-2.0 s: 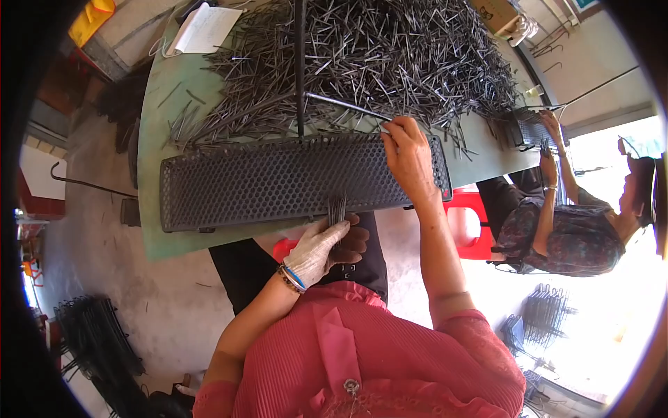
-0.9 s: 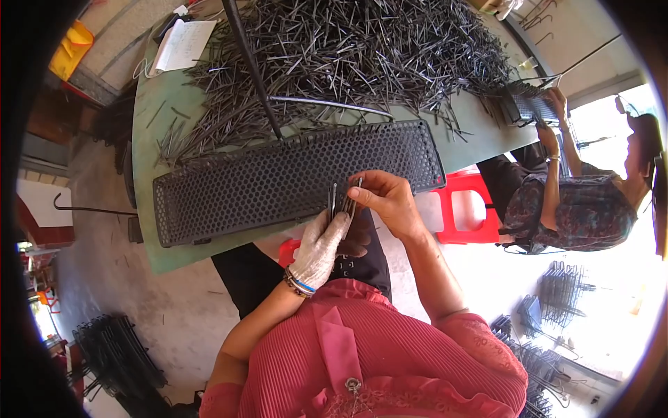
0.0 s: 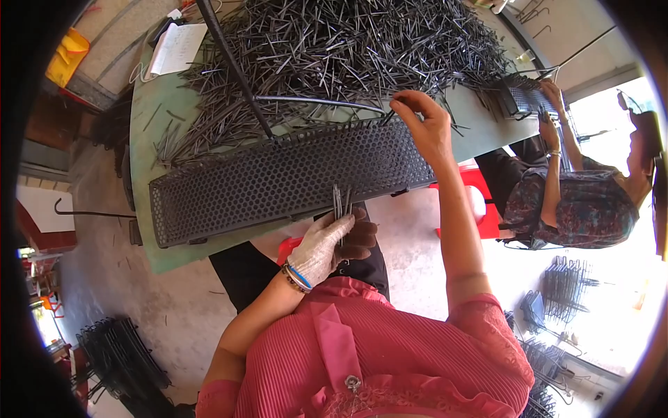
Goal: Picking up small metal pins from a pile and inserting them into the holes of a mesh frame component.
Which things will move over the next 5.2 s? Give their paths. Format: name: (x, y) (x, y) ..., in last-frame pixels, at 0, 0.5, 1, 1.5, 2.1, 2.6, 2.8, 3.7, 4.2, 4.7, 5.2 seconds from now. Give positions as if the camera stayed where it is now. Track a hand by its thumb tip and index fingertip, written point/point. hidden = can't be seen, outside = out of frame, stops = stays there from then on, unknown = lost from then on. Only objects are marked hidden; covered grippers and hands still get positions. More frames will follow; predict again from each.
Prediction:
small bunch of black pins: (341, 205) (335, 203) (334, 201) (337, 204) (335, 206) (335, 206) (335, 207) (337, 203) (339, 199) (342, 189) (413, 134)
black metal pin: hidden hidden hidden (356, 188) (397, 115) (392, 120) (391, 120) hidden hidden hidden hidden
left hand: (348, 214)/(361, 215) (340, 215)/(354, 215) (342, 215)/(355, 215) (343, 216)/(357, 214) (345, 219)/(358, 220) (345, 221)/(358, 222) (345, 220)/(358, 222) (340, 213)/(356, 215) (342, 209)/(358, 212) (343, 207)/(360, 211) (281, 205)/(286, 193)
right hand: (396, 106)/(397, 97) (382, 113)/(382, 103) (382, 125)/(382, 119) (364, 170)/(359, 168) (408, 105)/(406, 98) (400, 116)/(401, 107) (397, 120)/(398, 111) (402, 113)/(409, 94) (403, 115)/(405, 106) (364, 171)/(359, 160) (429, 125)/(426, 118)

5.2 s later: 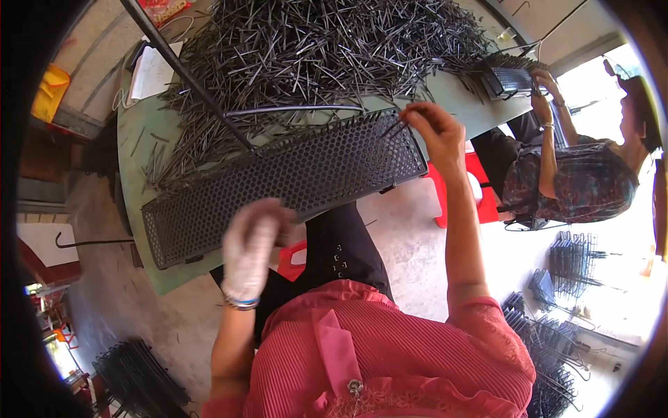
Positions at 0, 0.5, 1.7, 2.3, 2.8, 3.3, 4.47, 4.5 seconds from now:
black mesh frame with hook rod: (282, 184) (282, 184) (281, 188) (283, 188) (284, 183) (293, 178) (328, 192) (328, 193)
small bunch of black pins: (394, 127) (387, 111) hidden hidden hidden hidden hidden hidden
left hand: (264, 218)/(269, 205) (152, 235)/(141, 234) (155, 235)/(147, 236) (148, 237)/(148, 234) (165, 235)/(170, 228) (172, 235)/(173, 224) (179, 121)/(164, 96) (203, 106)/(188, 74)
right hand: (408, 116)/(405, 109) (397, 101)/(395, 94) (388, 108)/(389, 100) (419, 125)/(417, 117) (430, 127)/(419, 125) (444, 118)/(433, 116) (450, 117)/(446, 119) (448, 117)/(446, 120)

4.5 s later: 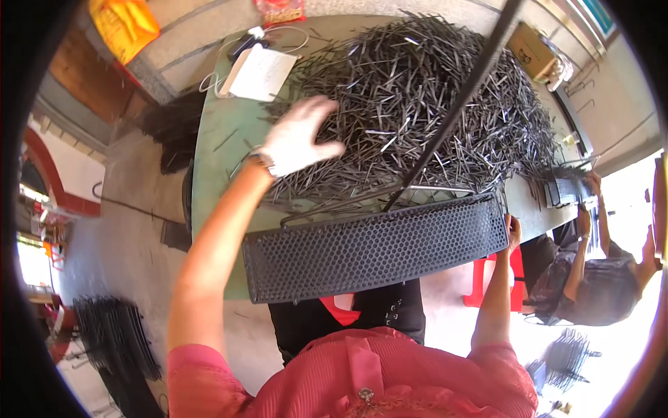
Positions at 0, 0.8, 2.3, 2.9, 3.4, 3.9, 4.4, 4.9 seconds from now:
left hand: (331, 152)/(321, 110) (301, 175)/(327, 153) (279, 206)/(308, 153) (309, 191)/(314, 143) (320, 172)/(317, 138) (312, 162)/(285, 127) (314, 180)/(286, 139) (304, 157)/(288, 144)

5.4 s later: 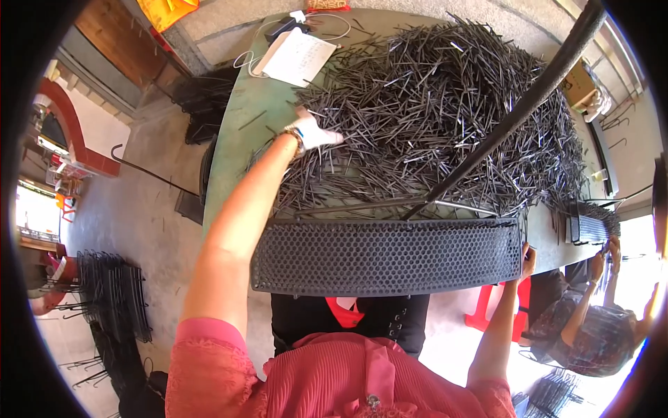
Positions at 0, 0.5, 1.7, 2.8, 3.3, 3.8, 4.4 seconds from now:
black mesh frame with hook rod: (392, 257) (391, 258) (391, 262) (393, 262) (395, 257) (396, 239) (380, 252)
large handful of black pins: (322, 127) (322, 141) (302, 114) (306, 122) (309, 132) (239, 181) (223, 223)
left hand: (336, 139)/(297, 108) (338, 157)/(308, 128) (320, 129)/(317, 120) (315, 131)/(314, 118) (315, 112)/(317, 114) (251, 188)/(244, 176) (226, 220)/(238, 197)
right hand: (527, 242)/(523, 249) (527, 243)/(523, 249) (527, 244)/(524, 248) (527, 244)/(524, 250) (527, 243)/(524, 248) (527, 237)/(525, 242) (550, 259)/(552, 253)

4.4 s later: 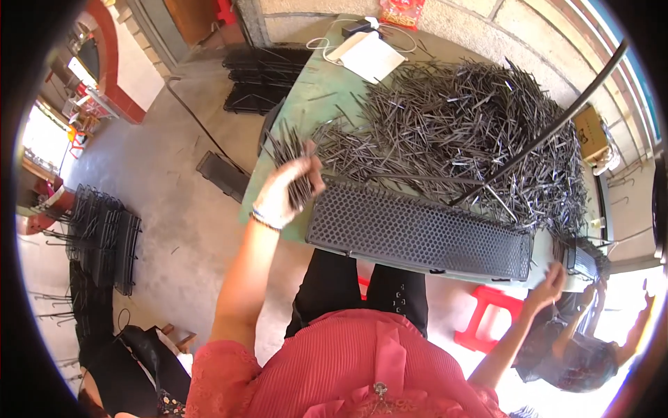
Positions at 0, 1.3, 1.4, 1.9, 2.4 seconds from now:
large handful of black pins: (294, 167) (325, 254) (324, 254) (326, 259) (316, 262)
a few black pins: hidden (350, 218) (352, 213) (347, 173) (351, 210)
left hand: (303, 163)/(314, 149) (337, 266)/(350, 253) (335, 267)/(349, 254) (337, 263)/(348, 255) (316, 248)/(335, 250)
right hand: (552, 264)/(553, 261) (349, 193)/(347, 198) (356, 180)/(353, 185) (352, 157)/(355, 155) (356, 182)/(354, 185)

